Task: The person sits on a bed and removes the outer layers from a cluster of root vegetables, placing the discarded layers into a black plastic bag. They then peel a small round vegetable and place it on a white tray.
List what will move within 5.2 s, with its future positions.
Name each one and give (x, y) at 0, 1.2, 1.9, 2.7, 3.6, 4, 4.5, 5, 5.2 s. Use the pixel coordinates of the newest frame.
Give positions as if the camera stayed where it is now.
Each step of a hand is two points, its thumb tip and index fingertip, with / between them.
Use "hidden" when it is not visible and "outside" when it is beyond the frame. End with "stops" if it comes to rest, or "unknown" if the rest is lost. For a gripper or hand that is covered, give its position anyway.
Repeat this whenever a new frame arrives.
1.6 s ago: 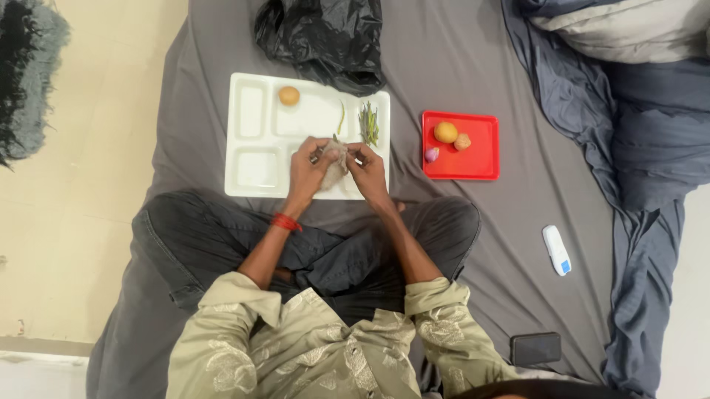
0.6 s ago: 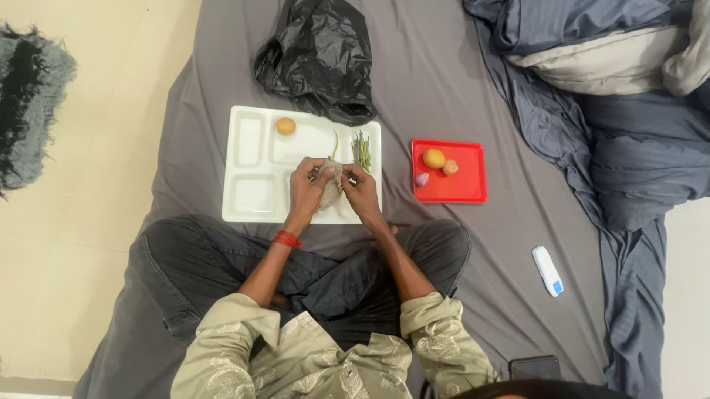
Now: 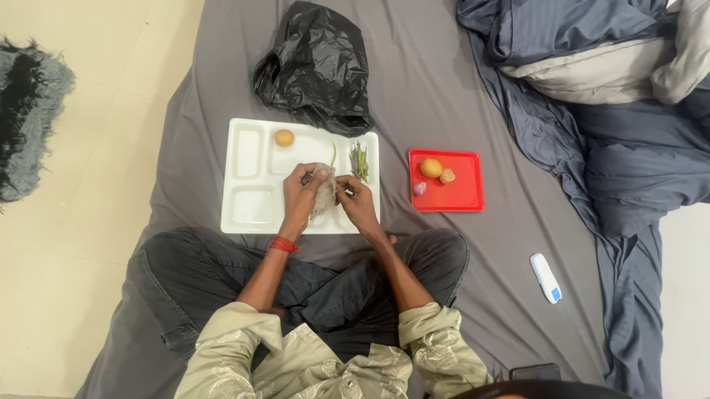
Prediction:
grey-brown cloth rag: (324, 191) (324, 194) (321, 194) (321, 194) (333, 204) (326, 192) (326, 197) (326, 195) (332, 200)
green chili: hidden (322, 172) hidden hidden hidden (340, 172) (323, 172) stops
left hand: (324, 174)/(324, 170) (327, 179)/(326, 175) (319, 179)/(320, 176) (321, 179)/(321, 175) (332, 191)/(328, 187) (321, 183)/(324, 174) (323, 184)/(325, 178) (323, 182)/(325, 177) (329, 184)/(331, 179)

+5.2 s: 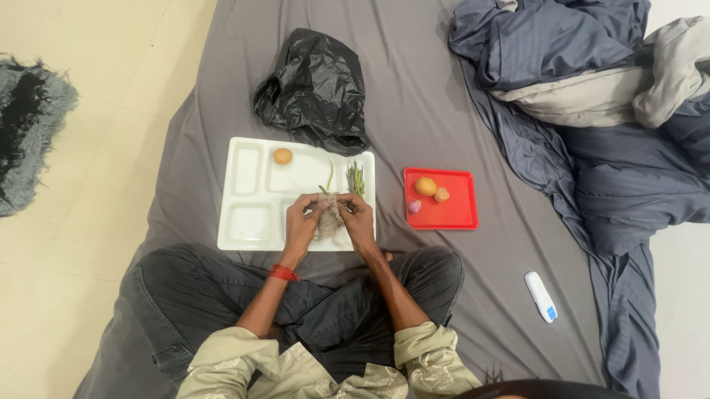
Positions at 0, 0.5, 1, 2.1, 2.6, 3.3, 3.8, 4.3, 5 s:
grey-brown cloth rag: (328, 218) (327, 220) (327, 219) (322, 214) (319, 214) (325, 204) (326, 190) (322, 181) (322, 179)
green chili: (324, 192) (321, 191) (320, 192) (317, 189) (331, 196) (369, 189) hidden hidden hidden
black plastic bag: (313, 92) (313, 92) (313, 92) (313, 92) (313, 92) (313, 92) (313, 92) (321, 80) (327, 82)
left hand: (326, 203)/(327, 198) (325, 203)/(326, 198) (324, 202)/(325, 197) (318, 199)/(320, 194) (309, 195)/(314, 193) (318, 185)/(325, 182) (319, 173)/(328, 171) (315, 165)/(321, 163) (309, 165)/(317, 159)
right hand: (338, 205)/(335, 199) (336, 207)/(332, 203) (334, 208)/(331, 204) (333, 207)/(330, 205) (337, 206)/(337, 201) (371, 192)/(372, 186) (359, 175)/(359, 170) (365, 139)/(355, 119) (355, 120)/(360, 115)

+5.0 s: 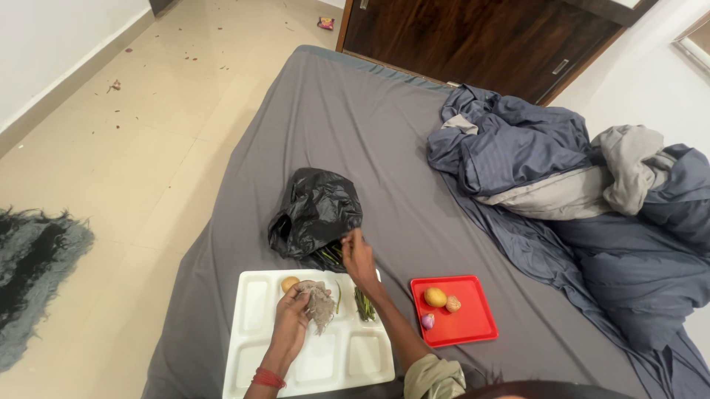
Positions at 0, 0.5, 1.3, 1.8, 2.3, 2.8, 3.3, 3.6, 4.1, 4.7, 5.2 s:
grey-brown cloth rag: (319, 305) (316, 312) (314, 312) (312, 314) (316, 312) (333, 325) (337, 328) (333, 332) (330, 336) stops
green chili: hidden hidden (332, 252) (333, 251) (351, 290) (340, 303) (331, 301) (333, 298) (329, 306) stops
left hand: (306, 292)/(314, 284) (307, 295)/(316, 289) (306, 297)/(314, 289) (305, 299)/(312, 289) (305, 301)/(311, 287) (326, 316)/(332, 299) (333, 317)/(337, 312) stops
right hand: (346, 241)/(350, 236) (337, 256)/(336, 245) (338, 254)/(336, 251) (337, 251)/(337, 249) (345, 287)/(339, 283) (348, 310)/(341, 307) (343, 310)/(339, 307) (344, 312)/(339, 311) (342, 321)/(337, 320) stops

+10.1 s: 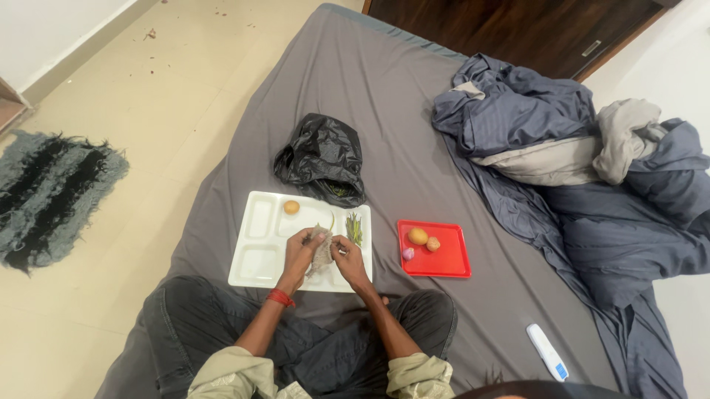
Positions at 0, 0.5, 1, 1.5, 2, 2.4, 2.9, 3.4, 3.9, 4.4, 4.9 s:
left hand: (322, 235)/(325, 233) (321, 233)/(323, 231) (317, 232)/(320, 229) (317, 233)/(320, 230) (323, 240)/(325, 240) (309, 235)/(309, 230) (325, 251)/(326, 248) (321, 249)/(320, 244) stops

